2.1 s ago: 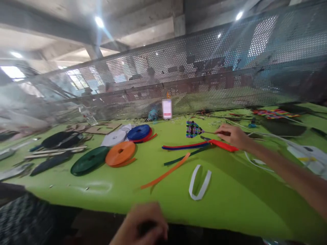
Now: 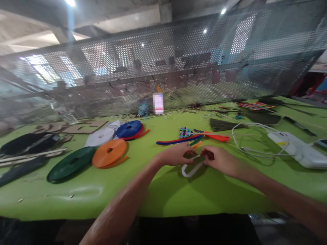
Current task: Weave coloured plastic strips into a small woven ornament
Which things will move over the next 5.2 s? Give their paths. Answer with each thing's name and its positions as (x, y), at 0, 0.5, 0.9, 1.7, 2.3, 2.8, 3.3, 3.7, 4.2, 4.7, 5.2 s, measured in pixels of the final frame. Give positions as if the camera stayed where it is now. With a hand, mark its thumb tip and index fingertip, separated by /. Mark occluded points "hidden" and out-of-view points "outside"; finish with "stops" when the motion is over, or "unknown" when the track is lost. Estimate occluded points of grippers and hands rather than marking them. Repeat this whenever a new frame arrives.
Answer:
folded white plastic strip: (192, 169) (187, 147) (194, 141) (193, 144) (191, 147) (193, 144) (194, 146) (194, 147) (189, 163) (193, 164) (187, 166)
orange plastic strip: (197, 144) (197, 144) (197, 144) (197, 144) (197, 144) (197, 144) (197, 144) (197, 144) (197, 144) (190, 149) (215, 150)
left hand: (194, 163)/(197, 159) (186, 138)/(187, 139) (191, 153)/(194, 135) (206, 145)/(200, 149) (200, 138)/(198, 147) (204, 143)/(201, 144) (205, 147)/(200, 148) (198, 150)/(200, 150) (200, 154)/(199, 138) (190, 165)/(193, 165) (187, 193)/(196, 177)
right hand: (203, 160)/(202, 159) (195, 147)/(197, 148) (203, 139)/(203, 137) (205, 147)/(196, 142) (205, 149)/(195, 150) (202, 140)/(200, 140) (198, 143)/(199, 144) (198, 144)/(199, 144) (204, 137)/(196, 144) (196, 147)/(191, 146) (215, 152)/(206, 150)

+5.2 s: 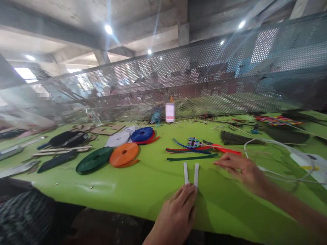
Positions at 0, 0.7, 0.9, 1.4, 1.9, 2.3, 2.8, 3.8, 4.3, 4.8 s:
folded white plastic strip: (191, 177) (188, 174) (188, 174) (187, 170) (188, 169) (187, 170) (187, 169) (182, 164) (171, 166) (172, 159)
orange plastic strip: (221, 164) (192, 173) (197, 174) (207, 174) (228, 184) stops
multicoloured woven ornament on a stick: (194, 143) (194, 143) (194, 143) (194, 143) (194, 143) (192, 139) (193, 136) (198, 128) (203, 124) (200, 126)
left hand: (190, 206)/(200, 189) (187, 203)/(192, 186) (186, 203)/(191, 186) (183, 198)/(185, 176) (187, 195)/(186, 178) (185, 194)/(185, 178) (185, 193)/(186, 179) (173, 178)/(182, 175) (167, 175)/(166, 170) (172, 171)/(169, 169)
right hand: (222, 166)/(212, 163) (197, 183)/(188, 178) (200, 180)/(193, 176) (210, 176)/(204, 177) (215, 155)/(211, 158) (195, 138)/(197, 137) unknown

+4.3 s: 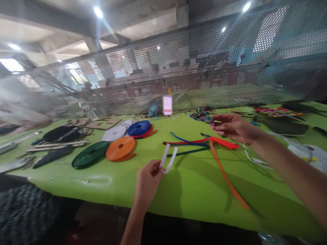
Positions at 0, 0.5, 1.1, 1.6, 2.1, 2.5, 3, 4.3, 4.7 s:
folded white plastic strip: (168, 159) (169, 153) (166, 152) (169, 154) (197, 171) (203, 171) (196, 167) (191, 166) (189, 163)
orange plastic strip: (225, 178) (225, 178) (225, 178) (225, 178) (225, 178) (225, 178) (224, 176) (209, 176) (202, 173)
multicoloured woven ornament on a stick: (201, 116) (198, 118) (195, 122) (195, 122) (195, 125) (196, 131) (199, 132) stops
left hand: (164, 167)/(163, 163) (169, 164)/(166, 162) (169, 165)/(167, 164) (169, 163)/(162, 154) (180, 178)/(183, 180) (192, 186)/(201, 180) (216, 206)/(200, 176) (207, 202)/(200, 180) (207, 201)/(198, 180)
right hand: (216, 127)/(211, 120) (213, 130)/(209, 122) (210, 131)/(206, 125) (209, 131)/(206, 124) (207, 132)/(204, 128) (207, 135)/(201, 128) (213, 139)/(211, 141) (208, 175)/(204, 176) (201, 177)/(191, 178)

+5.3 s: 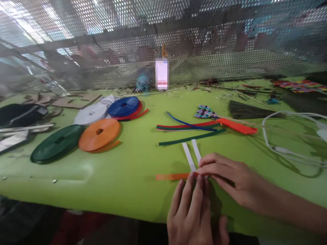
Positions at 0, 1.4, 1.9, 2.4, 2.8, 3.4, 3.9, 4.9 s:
orange plastic strip: (199, 176) (205, 171) (203, 169) (204, 171) (205, 175) (205, 172) (210, 173) (208, 174)
left hand: (222, 210)/(209, 179) (213, 202)/(210, 179) (213, 203)/(208, 179) (204, 198)/(206, 180) (198, 196)/(205, 186) (196, 190)/(203, 178) (193, 186)/(199, 181) (196, 180)/(200, 189)
right hand: (212, 174)/(198, 176) (222, 173)/(207, 175) (221, 169)/(206, 173) (209, 178)/(199, 167) (212, 176)/(204, 175) (214, 178)/(206, 175) (211, 178)/(205, 177) (212, 177)/(209, 186)

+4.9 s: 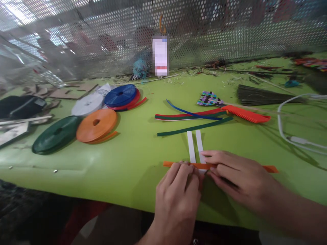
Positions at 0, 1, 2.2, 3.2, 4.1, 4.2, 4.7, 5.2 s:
left hand: (196, 173)/(201, 182) (201, 195)/(201, 170) (199, 197)/(201, 173) (198, 194)/(203, 174) (197, 192)/(204, 172) (197, 192)/(204, 172) (202, 193)/(207, 173) (203, 193)/(208, 181)
right hand: (214, 170)/(211, 179) (214, 181)/(201, 172) (228, 175)/(201, 171) (231, 178)/(201, 173) (227, 183)/(203, 174) (227, 184)/(202, 174) (227, 184)/(203, 174) (248, 171)/(229, 168)

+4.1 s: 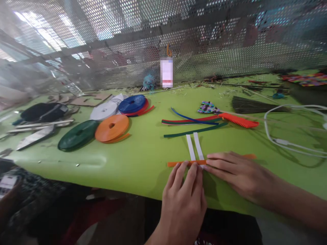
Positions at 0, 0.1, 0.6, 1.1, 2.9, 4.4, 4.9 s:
orange plastic strip: (205, 162) (204, 163) (204, 163) (207, 162) (196, 163) (199, 161) (198, 161)
left hand: (197, 182)/(203, 166) (197, 181)/(202, 165) (200, 182)/(204, 166) (201, 182)/(206, 173) (193, 178)/(201, 176) (196, 177)/(201, 179) (197, 177)/(202, 176)
right hand: (221, 174)/(201, 166) (220, 175)/(201, 167) (221, 175)/(201, 166) (238, 165)/(223, 163) (204, 150)/(200, 160) (210, 168)/(200, 163) (219, 172)/(201, 160)

